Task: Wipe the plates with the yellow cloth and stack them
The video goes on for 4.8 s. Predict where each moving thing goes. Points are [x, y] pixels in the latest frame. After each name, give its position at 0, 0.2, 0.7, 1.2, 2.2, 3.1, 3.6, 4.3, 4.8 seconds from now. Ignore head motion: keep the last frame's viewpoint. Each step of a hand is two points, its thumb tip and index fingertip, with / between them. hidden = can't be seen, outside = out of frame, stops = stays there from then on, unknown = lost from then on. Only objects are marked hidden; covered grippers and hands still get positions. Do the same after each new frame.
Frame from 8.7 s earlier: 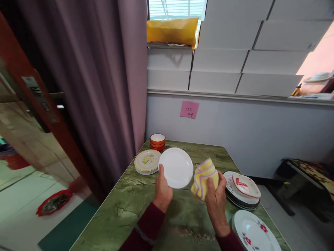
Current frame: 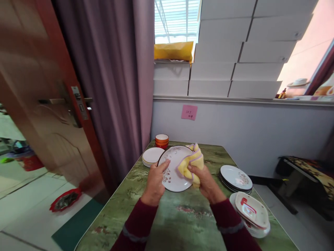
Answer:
yellow cloth: [192, 165] [190, 171] [188, 176] [193, 167] [194, 176] [182, 196] [205, 167] [187, 190] [193, 190]
dark-rimmed floral plate: [176, 169] [177, 162] [182, 189] [177, 173] [178, 181] [177, 179] [172, 179] [178, 187] [178, 187]
left hand: [172, 160]/[171, 157] [168, 163]/[168, 161] [180, 175]/[181, 171] [167, 163]/[167, 161] [167, 174]/[177, 168] [164, 172]/[176, 170] [162, 171]/[167, 170] [174, 174]/[177, 172] [169, 170]/[174, 167]
right hand: [187, 166]/[185, 160] [185, 166]/[186, 163] [189, 178]/[186, 170] [187, 169]/[188, 163] [210, 169]/[208, 162] [187, 204]/[180, 188] [204, 168]/[219, 157] [204, 182]/[193, 177] [191, 177]/[190, 171]

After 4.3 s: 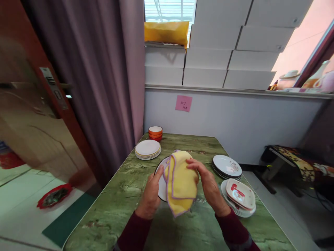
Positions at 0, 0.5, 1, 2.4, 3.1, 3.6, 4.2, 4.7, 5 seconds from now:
yellow cloth: [181, 181] [187, 181] [182, 178] [177, 164] [177, 165] [207, 167] [206, 161] [195, 177] [202, 188]
dark-rimmed floral plate: [171, 179] [172, 179] [176, 164] [177, 182] [177, 183] [167, 180] [174, 182] [175, 187] [178, 191]
left hand: [167, 167]/[171, 164] [162, 163]/[168, 159] [168, 175]/[170, 170] [168, 167]/[170, 163] [165, 167]/[173, 163] [158, 167]/[162, 164] [164, 168]/[168, 166] [170, 171]/[174, 170] [178, 174]/[183, 172]
right hand: [198, 173]/[187, 168] [185, 168]/[184, 163] [183, 170]/[182, 166] [180, 174]/[180, 163] [187, 173]/[181, 162] [213, 162]/[210, 157] [213, 160]/[211, 159] [198, 172]/[194, 174] [197, 188]/[192, 182]

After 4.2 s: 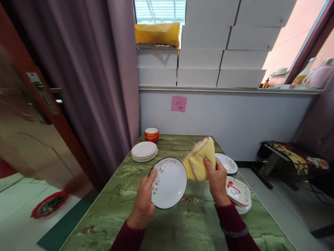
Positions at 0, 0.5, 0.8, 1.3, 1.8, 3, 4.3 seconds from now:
yellow cloth: [200, 160] [190, 176] [196, 187] [184, 180] [191, 180] [190, 176] [178, 178]
dark-rimmed floral plate: [168, 183] [170, 188] [171, 192] [173, 168] [175, 188] [174, 171] [166, 175]
left hand: [158, 169]/[162, 167] [163, 173]/[168, 171] [171, 175]/[176, 173] [159, 163]/[165, 160] [168, 176]/[171, 174] [164, 168]/[169, 163] [157, 169]/[166, 164]
right hand: [206, 159]/[205, 158] [192, 172]/[189, 173] [191, 187]/[186, 182] [182, 169]/[180, 171] [181, 180]/[185, 179] [184, 165]/[184, 167] [183, 192]/[177, 176]

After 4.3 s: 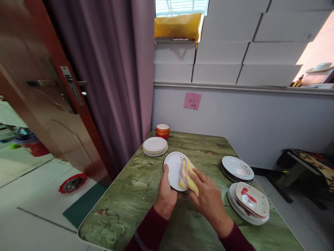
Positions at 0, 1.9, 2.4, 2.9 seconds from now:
yellow cloth: [188, 176] [197, 184] [192, 180] [205, 186]
dark-rimmed floral plate: [177, 172] [181, 182] [185, 166] [191, 186]
left hand: [168, 164]/[177, 160] [176, 166]/[182, 164] [179, 168]/[179, 167] [184, 171]/[189, 170]
right hand: [193, 190]/[188, 174] [191, 171]/[192, 164] [198, 167]/[195, 165] [200, 170]/[196, 170]

